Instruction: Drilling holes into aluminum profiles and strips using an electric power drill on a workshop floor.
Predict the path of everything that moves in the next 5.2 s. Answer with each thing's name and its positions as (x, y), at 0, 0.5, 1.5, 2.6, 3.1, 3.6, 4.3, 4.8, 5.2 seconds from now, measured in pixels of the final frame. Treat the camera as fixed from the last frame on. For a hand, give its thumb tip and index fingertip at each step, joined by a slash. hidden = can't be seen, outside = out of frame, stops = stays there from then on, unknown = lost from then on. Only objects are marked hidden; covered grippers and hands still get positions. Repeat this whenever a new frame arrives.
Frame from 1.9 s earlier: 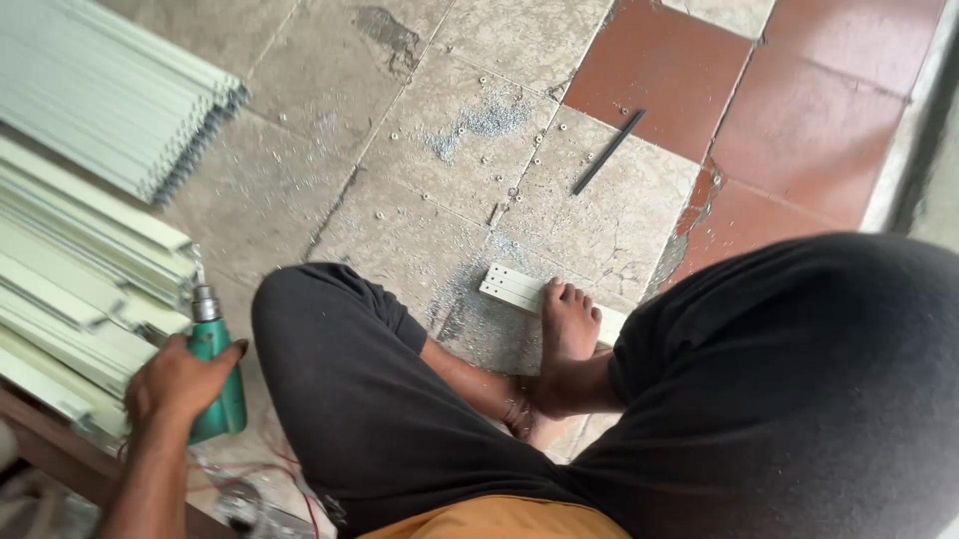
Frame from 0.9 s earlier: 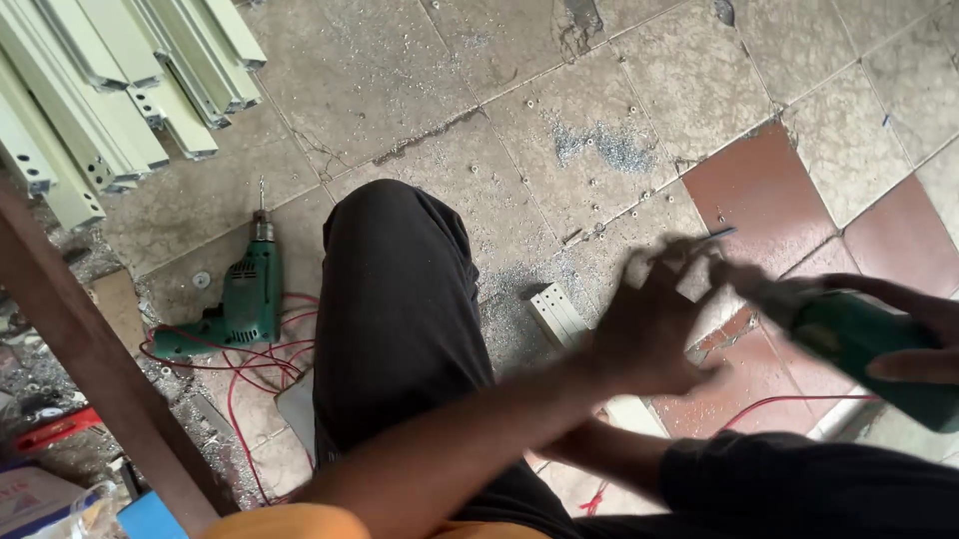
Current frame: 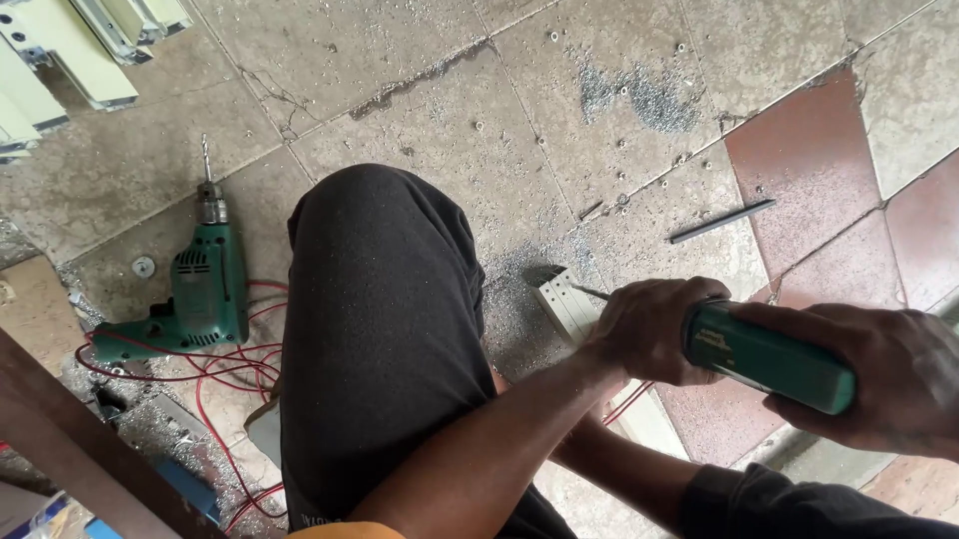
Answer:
dark green electric drill: (757, 353) (762, 346) (738, 339) (729, 342) (729, 346) (723, 349) (711, 344) stops
left hand: (724, 369)/(722, 298) (727, 365)/(723, 291) (716, 353)/(706, 285) (709, 352)/(696, 289) (708, 352)/(694, 290) (700, 364)/(690, 292) (704, 356)/(683, 289) (698, 358)/(683, 291) (697, 361)/(682, 289)
right hand: (768, 405)/(734, 309) (774, 397)/(739, 301) (751, 392)/(721, 297) (751, 395)/(717, 303) (744, 399)/(714, 302) (744, 399)/(707, 306) (742, 399)/(704, 308) (741, 397)/(698, 307) (747, 413)/(696, 310)

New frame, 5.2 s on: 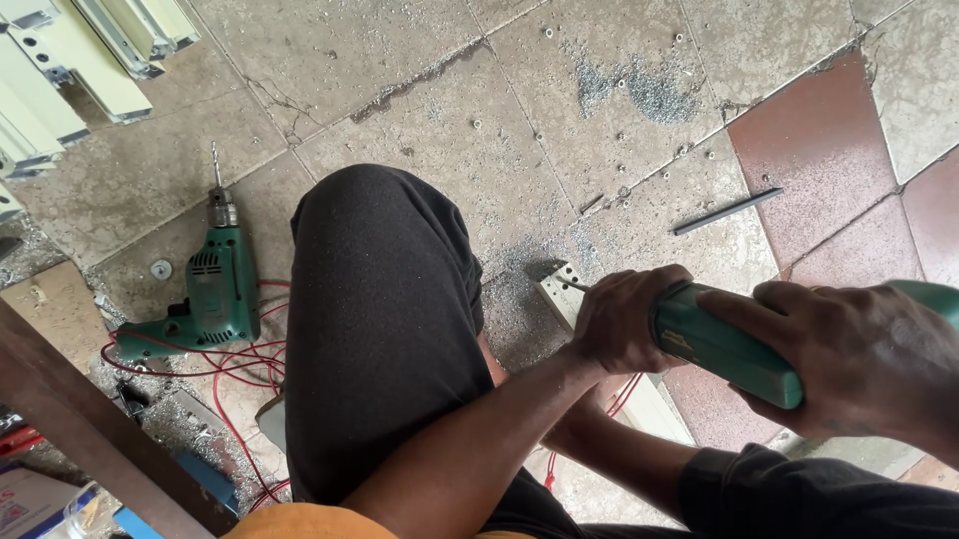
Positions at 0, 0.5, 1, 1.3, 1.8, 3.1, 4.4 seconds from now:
dark green electric drill: (719, 335) (717, 334) (719, 341) (723, 341) (718, 343) (721, 340) (780, 341)
left hand: (706, 352)/(689, 280) (702, 339)/(683, 275) (702, 354)/(684, 290) (706, 356)/(686, 284) (702, 358)/(681, 283) (707, 349)/(684, 283) (740, 347)/(721, 274)
right hand: (757, 403)/(704, 301) (749, 388)/(702, 295) (754, 401)/(707, 307) (752, 393)/(710, 304) (756, 404)/(703, 303) (747, 390)/(701, 303) (825, 399)/(773, 300)

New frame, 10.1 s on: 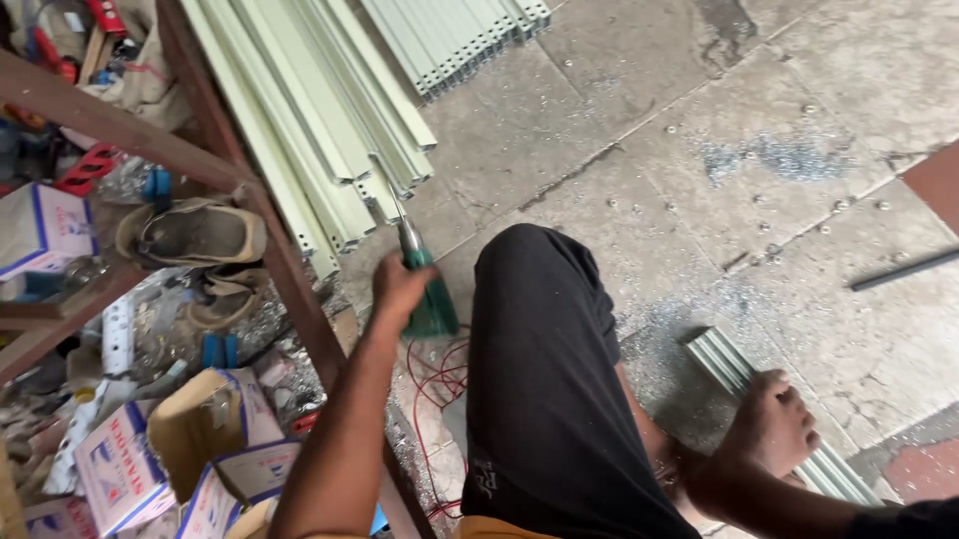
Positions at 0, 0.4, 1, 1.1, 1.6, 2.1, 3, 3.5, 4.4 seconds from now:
green electric drill with red cord: (426, 295) (441, 224) (672, 297) (673, 310) (678, 326) (675, 323) (658, 330) (659, 330) (661, 320)
left hand: (436, 273)/(419, 261) (397, 142)/(447, 150) (639, 271)/(665, 287) (652, 283)/(670, 300) (652, 299)/(667, 312) (650, 299)/(676, 319) (638, 305)/(667, 325) (637, 306)/(665, 328) (636, 304)/(663, 320)

